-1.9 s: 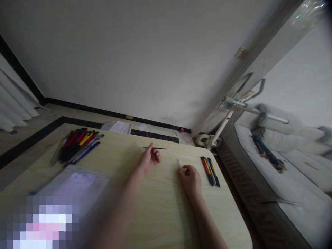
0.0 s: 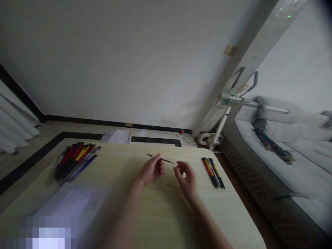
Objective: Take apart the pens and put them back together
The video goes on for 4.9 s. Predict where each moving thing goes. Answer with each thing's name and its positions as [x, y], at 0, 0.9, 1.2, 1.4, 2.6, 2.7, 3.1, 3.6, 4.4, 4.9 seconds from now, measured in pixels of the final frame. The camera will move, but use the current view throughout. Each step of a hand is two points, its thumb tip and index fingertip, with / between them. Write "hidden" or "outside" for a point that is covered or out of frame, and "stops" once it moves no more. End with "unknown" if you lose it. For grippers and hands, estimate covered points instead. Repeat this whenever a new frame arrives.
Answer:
right hand: [177, 169]/[178, 164] [179, 169]/[178, 169] [180, 169]/[179, 169] [181, 169]/[180, 169] [184, 169]/[183, 168] [184, 169]/[183, 168] [184, 169]/[182, 168] [184, 169]/[183, 169] [184, 168]/[184, 168] [184, 169]/[180, 168]

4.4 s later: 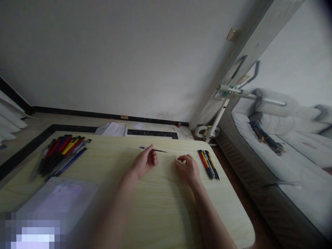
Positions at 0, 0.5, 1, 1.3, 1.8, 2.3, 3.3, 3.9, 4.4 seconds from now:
clear upper pen barrel: [146, 149] [146, 148] [146, 148] [147, 149] [149, 150] [153, 153] [157, 150] stops
black ink refill: [160, 151] [160, 151] [160, 150] [160, 151] [164, 155] [167, 159] stops
small black pen plunger: [142, 147] [142, 147] [142, 147] [142, 147] [145, 149] [148, 149] [151, 145] stops
left hand: [153, 146]/[154, 154] [154, 146]/[154, 154] [154, 147]/[154, 154] [154, 147]/[154, 154] [158, 150]/[158, 158] [161, 154]/[160, 160] [162, 154]/[162, 154] [160, 152]/[161, 152] [161, 153]/[160, 151]
right hand: [179, 161]/[179, 160] [179, 162]/[174, 161] [184, 160]/[179, 158] [181, 159]/[179, 156] [172, 164]/[173, 157] [171, 165]/[171, 161] [172, 164]/[171, 164] [173, 164]/[171, 163] [172, 164]/[170, 161]

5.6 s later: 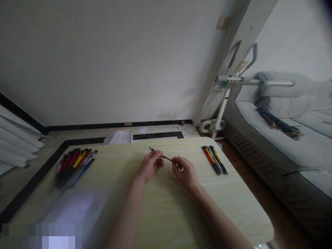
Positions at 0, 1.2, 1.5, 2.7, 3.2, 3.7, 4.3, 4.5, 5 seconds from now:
black ink refill: [168, 159] [168, 158] [169, 158] [172, 158] [172, 160] [176, 160] stops
small black pen plunger: [151, 149] [146, 147] stops
left hand: [160, 153]/[161, 154] [155, 151]/[156, 150] stops
right hand: [175, 165]/[171, 162] [177, 164]/[174, 163] [178, 163]/[175, 162] [179, 163]/[179, 165] [177, 167]/[179, 168] [177, 164]/[176, 164] [176, 165]/[175, 160] stops

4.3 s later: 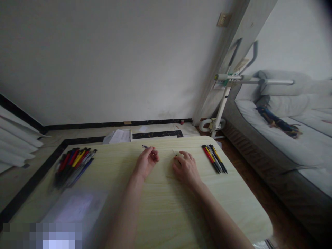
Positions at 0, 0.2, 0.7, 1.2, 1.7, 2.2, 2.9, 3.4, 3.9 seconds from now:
small black pen plunger: [145, 147] [145, 146] [144, 146] [145, 146] [146, 147] [151, 145] [150, 145] [151, 145] [153, 146]
left hand: [152, 149]/[154, 148] [152, 149]/[154, 149] [152, 149]/[154, 149] [152, 148]/[154, 149] [153, 149]/[155, 149] [157, 151]/[159, 148] [157, 150]/[156, 148] [157, 150]/[154, 146] [157, 151]/[152, 142]

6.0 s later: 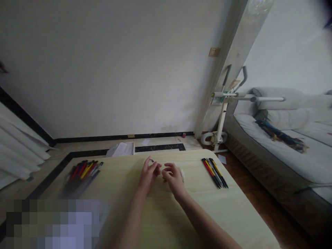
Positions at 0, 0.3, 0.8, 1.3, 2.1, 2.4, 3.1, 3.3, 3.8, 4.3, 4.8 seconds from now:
small black pen plunger: [152, 160] [152, 160] [154, 161] [155, 161] [155, 160] [155, 160] [159, 163] [159, 163] [161, 166] stops
left hand: [157, 163]/[152, 156] [157, 163]/[152, 156] [158, 163]/[154, 156] [159, 163]/[155, 156] [157, 163]/[153, 155] [157, 163]/[155, 157] [157, 162]/[158, 159] stops

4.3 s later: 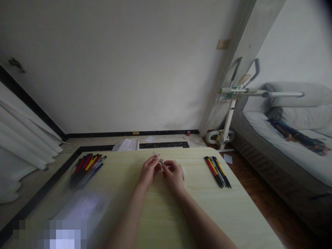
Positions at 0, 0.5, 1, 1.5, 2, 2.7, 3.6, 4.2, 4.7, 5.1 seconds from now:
clear upper pen barrel: [158, 157] [157, 157] [155, 157] [154, 156] [153, 156] stops
small black pen plunger: [162, 163] [162, 164] [162, 164] [162, 165] [161, 165] [160, 166] [163, 171] [163, 170] [163, 170] [166, 173]
left hand: [159, 160]/[159, 155] [158, 160]/[159, 156] [157, 159]/[157, 156] [156, 158]/[156, 156] [154, 158]/[154, 155] [152, 158]/[152, 155] [151, 157]/[152, 156] [151, 158]/[152, 156] stops
right hand: [164, 165]/[164, 165] [164, 166]/[164, 166] [165, 167]/[164, 167] [165, 167]/[164, 167] [165, 168]/[164, 167] [164, 170]/[162, 170] [165, 173]/[163, 174] [165, 173]/[164, 175] [164, 173]/[164, 174] [163, 170]/[163, 170]

